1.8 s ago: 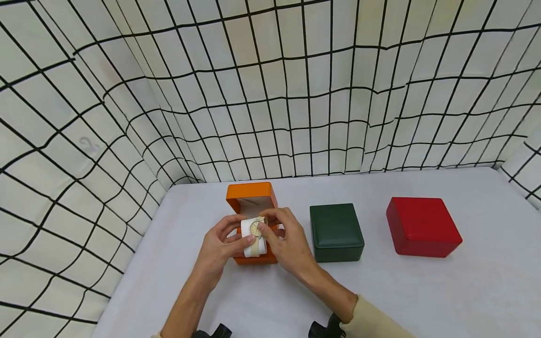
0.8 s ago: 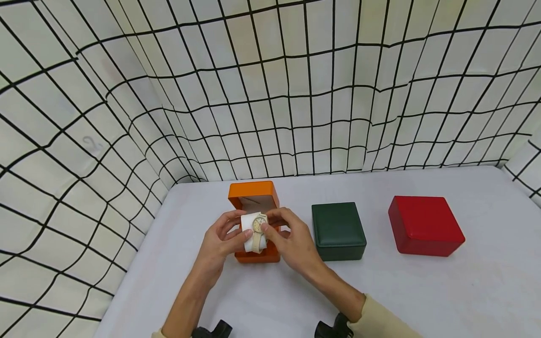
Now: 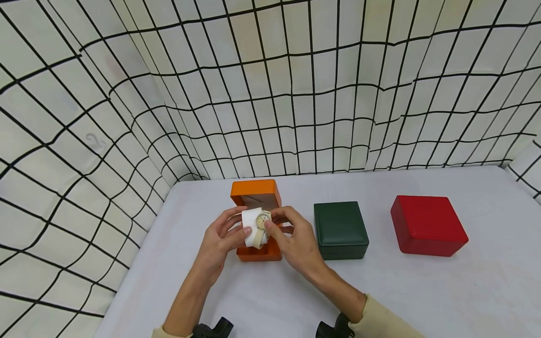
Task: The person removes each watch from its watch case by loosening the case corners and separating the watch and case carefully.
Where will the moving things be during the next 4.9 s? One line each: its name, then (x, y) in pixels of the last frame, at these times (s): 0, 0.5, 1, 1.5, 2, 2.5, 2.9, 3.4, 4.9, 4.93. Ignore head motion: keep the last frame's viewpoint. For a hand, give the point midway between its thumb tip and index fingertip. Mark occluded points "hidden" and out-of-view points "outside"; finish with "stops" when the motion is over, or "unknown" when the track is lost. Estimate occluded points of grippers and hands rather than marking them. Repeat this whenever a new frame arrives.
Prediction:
cream wristwatch: (262, 228) (264, 227) (267, 228) (266, 235) (264, 245) (262, 253) (259, 258) (257, 264) (255, 278) (255, 278)
right hand: (256, 218) (258, 218) (260, 218) (260, 222) (257, 230) (254, 239) (252, 243) (249, 249) (248, 263) (248, 263)

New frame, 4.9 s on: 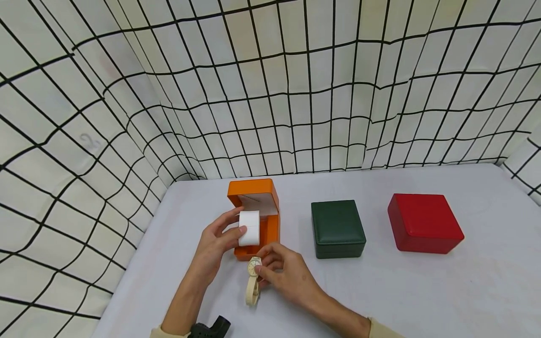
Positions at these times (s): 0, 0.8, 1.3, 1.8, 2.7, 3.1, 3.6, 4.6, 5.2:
cream wristwatch: (253, 278) (249, 287) (251, 290) stops
right hand: (245, 263) (241, 270) (243, 274) (241, 282) (243, 280) (245, 278) (248, 267) (250, 235) (250, 230)

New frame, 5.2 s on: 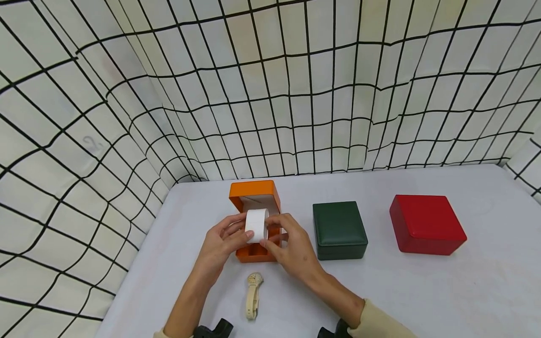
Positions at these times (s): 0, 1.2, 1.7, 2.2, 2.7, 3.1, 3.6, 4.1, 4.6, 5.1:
left hand: (240, 223) (242, 225) (243, 227) (244, 229) (243, 230) stops

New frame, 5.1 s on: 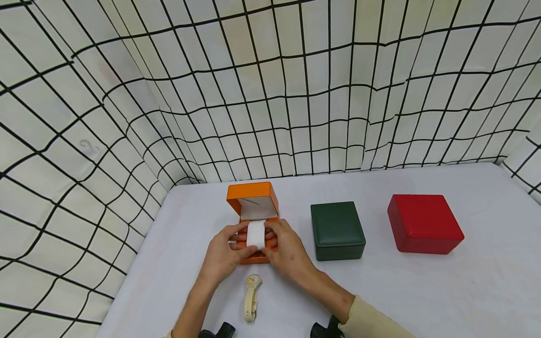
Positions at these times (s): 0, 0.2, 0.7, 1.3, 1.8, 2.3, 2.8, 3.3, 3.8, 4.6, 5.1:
left hand: (243, 235) (243, 235) (244, 236) (244, 237) (244, 234) (242, 227) (257, 225) (279, 228) (295, 230) (306, 233) unknown
right hand: (253, 237) (253, 237) (253, 237) (254, 237) (258, 236) (266, 226) (285, 217) (306, 213) (322, 210) (330, 217) (330, 224)

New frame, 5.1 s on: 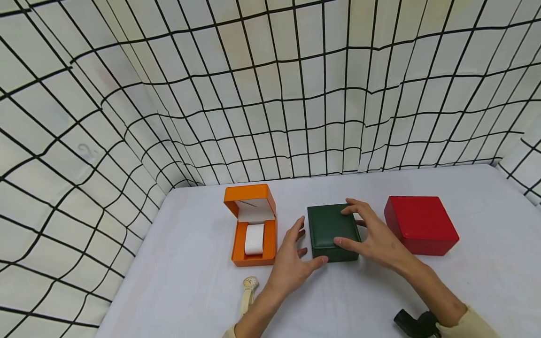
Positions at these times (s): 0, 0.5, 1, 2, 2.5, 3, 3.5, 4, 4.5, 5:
right hand: (327, 226) (328, 231) (329, 229) (329, 226) (329, 222) (329, 218) (328, 212) (329, 208) (328, 205) (328, 203)

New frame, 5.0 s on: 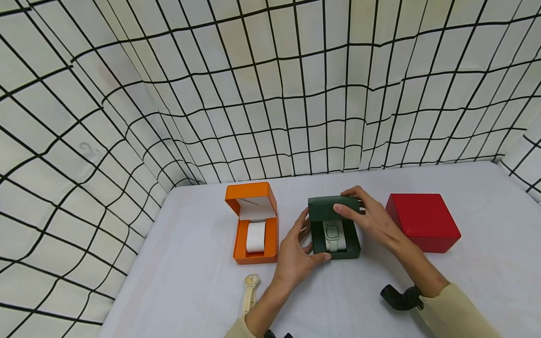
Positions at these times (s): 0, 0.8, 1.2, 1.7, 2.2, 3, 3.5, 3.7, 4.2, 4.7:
right hand: (329, 201) (326, 198) (322, 194) (322, 189) (322, 186) (324, 183) (327, 181) (326, 180) (325, 178) (332, 181)

